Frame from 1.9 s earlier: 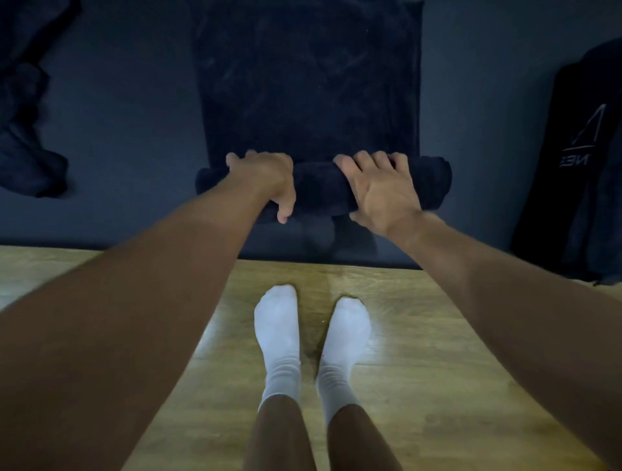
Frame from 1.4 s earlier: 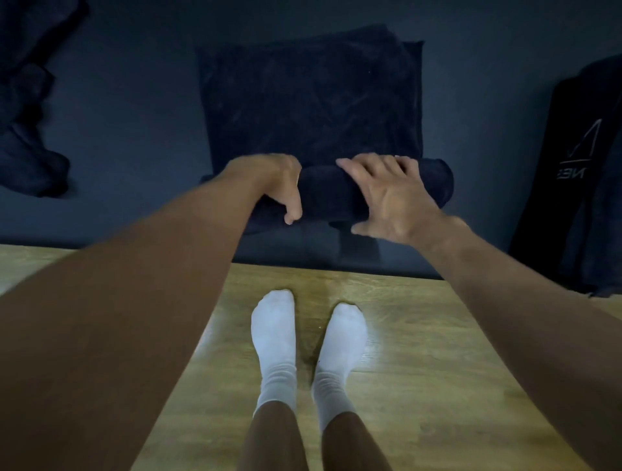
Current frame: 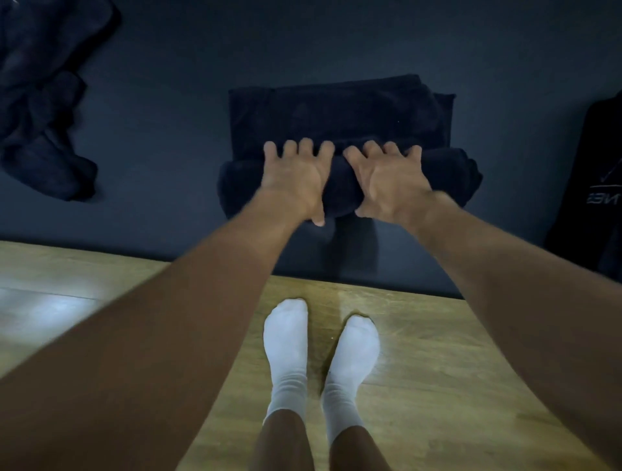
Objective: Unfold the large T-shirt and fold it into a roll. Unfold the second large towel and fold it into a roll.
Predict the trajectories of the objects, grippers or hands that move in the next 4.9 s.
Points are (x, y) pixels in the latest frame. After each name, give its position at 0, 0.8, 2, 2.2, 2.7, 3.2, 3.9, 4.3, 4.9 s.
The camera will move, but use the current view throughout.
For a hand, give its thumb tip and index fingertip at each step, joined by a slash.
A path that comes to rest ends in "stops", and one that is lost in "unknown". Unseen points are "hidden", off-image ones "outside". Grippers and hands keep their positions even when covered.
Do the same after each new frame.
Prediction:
plain navy towel: (342, 160) (346, 163) (555, 186) (601, 208) (596, 176) (597, 177) (563, 147) stops
left hand: (312, 224)/(317, 153) (330, 198)/(334, 138) (577, 234)/(509, 200) (613, 270)/(550, 236) (556, 252)/(525, 206) (527, 227)/(503, 198) (156, 184)/(155, 171) (208, 188)/(204, 174) (223, 147)/(216, 140)
right hand: (358, 211)/(352, 154) (350, 201)/(349, 160) (554, 190)/(511, 196) (590, 212)/(549, 217) (567, 213)/(621, 195) (566, 227)/outside (154, 155)/(177, 110) (315, 189)/(337, 179) (242, 155)/(270, 129)

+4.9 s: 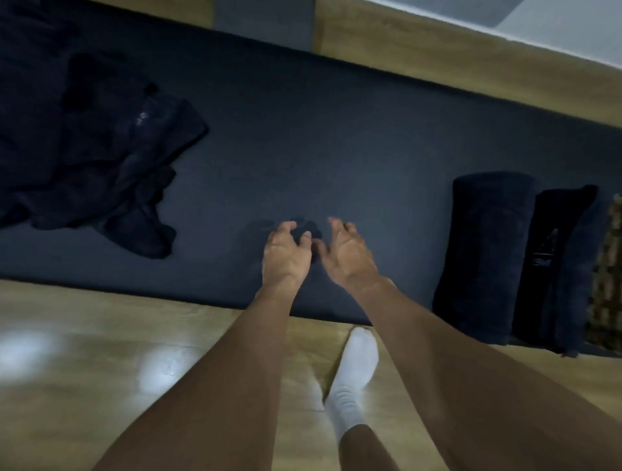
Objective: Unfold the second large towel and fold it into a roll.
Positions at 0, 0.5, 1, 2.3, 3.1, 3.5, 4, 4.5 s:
navy towel with white fitness logo: (34, 107) (34, 107) (2, 89) hidden hidden hidden hidden hidden
left hand: (298, 229)/(287, 221) (138, 209)/(124, 205) (35, 156)/outside unknown
right hand: (312, 236)/(326, 217) (139, 204)/(161, 189) (28, 131)/(60, 130) unknown

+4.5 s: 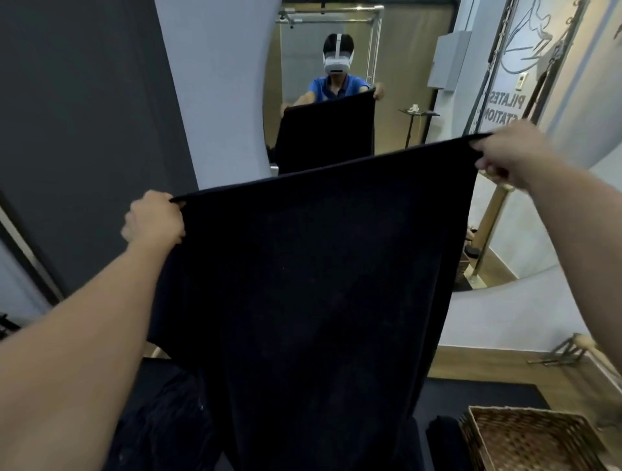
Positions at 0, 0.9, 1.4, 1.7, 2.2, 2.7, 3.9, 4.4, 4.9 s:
navy towel with white fitness logo: (321, 301) (287, 212) (292, 184) (304, 237) outside outside (308, 407) (306, 426) (307, 422)
left hand: (166, 207)/(172, 213) (208, 96)/(202, 93) (168, 27)/(159, 12) (138, 119)/(125, 102) (76, 403)/(66, 390) outside (268, 338)/(266, 333) outside outside
right hand: (478, 142)/(477, 154) (411, 113)/(425, 93) (458, 55)/(482, 26) (493, 142)/(519, 116) (517, 383)/(541, 366) outside (359, 347)/(358, 344) outside outside

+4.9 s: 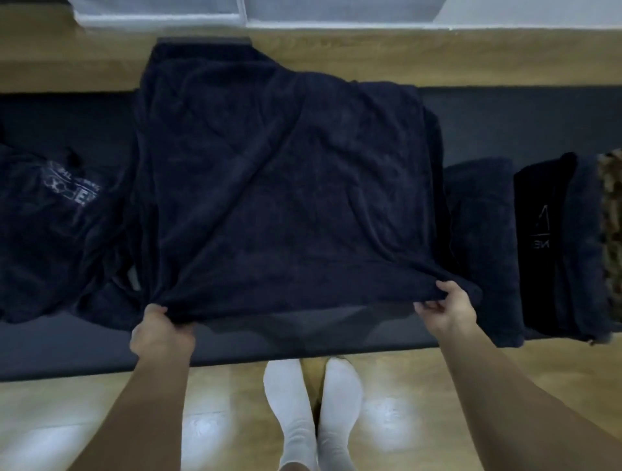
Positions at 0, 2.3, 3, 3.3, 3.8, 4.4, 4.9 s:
navy towel with white fitness logo: (292, 194) (250, 247) (274, 222) (275, 220) (276, 245) (252, 231) (285, 192)
left hand: (165, 306)/(162, 303) outside (166, 263)/(163, 285) (135, 264)/(122, 273) (108, 243)/(104, 267) (112, 216)/(109, 230) (222, 175)/(205, 191)
right hand: (435, 279)/(431, 280) (542, 213)/(541, 223) (390, 265)/(388, 272) (378, 301)/(379, 304) (311, 263)/(318, 268) (266, 160)/(282, 148) (338, 178)/(357, 177)

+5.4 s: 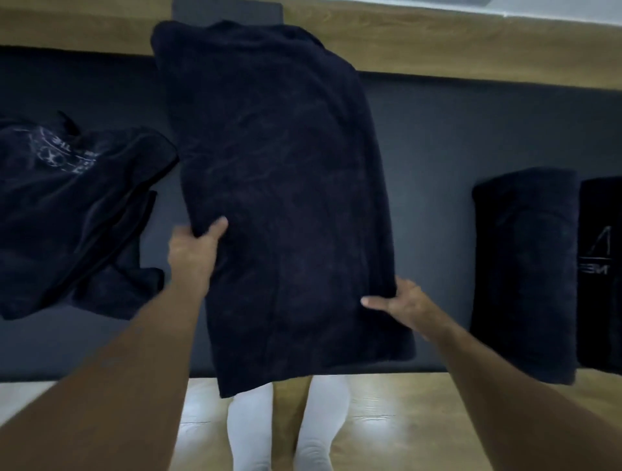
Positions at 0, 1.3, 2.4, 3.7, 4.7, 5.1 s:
navy towel with white fitness logo: (290, 209) (275, 248) (285, 254) (290, 249) (292, 234) (289, 233)
left hand: (228, 231)/(212, 240) (218, 414)/(208, 392) (252, 403)/(264, 359) (250, 335)/(251, 325) (276, 338)/(275, 299) (270, 319)/(270, 291)
right hand: (362, 301)/(371, 287) (420, 372)/(408, 347) (335, 351)/(325, 330) (338, 358)/(330, 325) (337, 310)/(320, 301) (337, 332)/(316, 284)

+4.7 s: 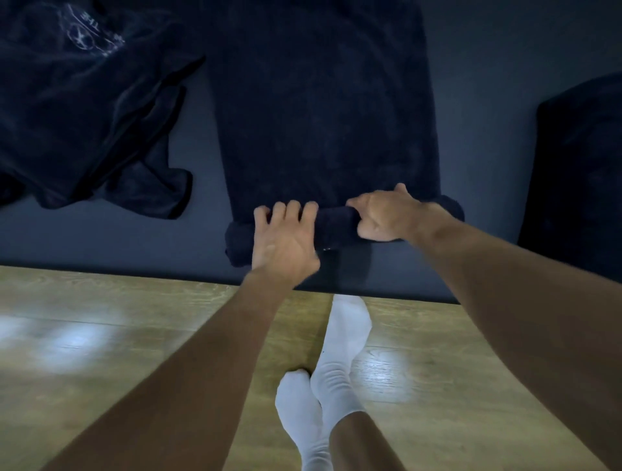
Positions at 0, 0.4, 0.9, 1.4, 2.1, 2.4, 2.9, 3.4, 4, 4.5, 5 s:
navy towel with white fitness logo: (328, 136) (326, 136) (329, 139) (328, 141) (331, 133) (324, 139) (331, 135) (333, 143) (330, 160) (331, 161) (323, 155)
left hand: (304, 245)/(305, 208) (299, 229)/(300, 202) (296, 243)/(301, 201) (299, 240)/(301, 194) (306, 232)/(305, 194) (312, 204)/(313, 163) (302, 201)/(308, 156) (306, 198)/(307, 160) (306, 205)/(308, 170) (295, 190)/(297, 158) (283, 178)/(284, 134)
right hand: (370, 223)/(352, 216) (367, 247)/(349, 194) (379, 230)/(353, 204) (372, 207)/(349, 192) (369, 211)/(348, 185) (365, 208)/(349, 180) (356, 191)/(347, 162) (354, 188)/(356, 157) (349, 193)/(345, 150) (351, 199)/(355, 139) (347, 187)/(345, 140)

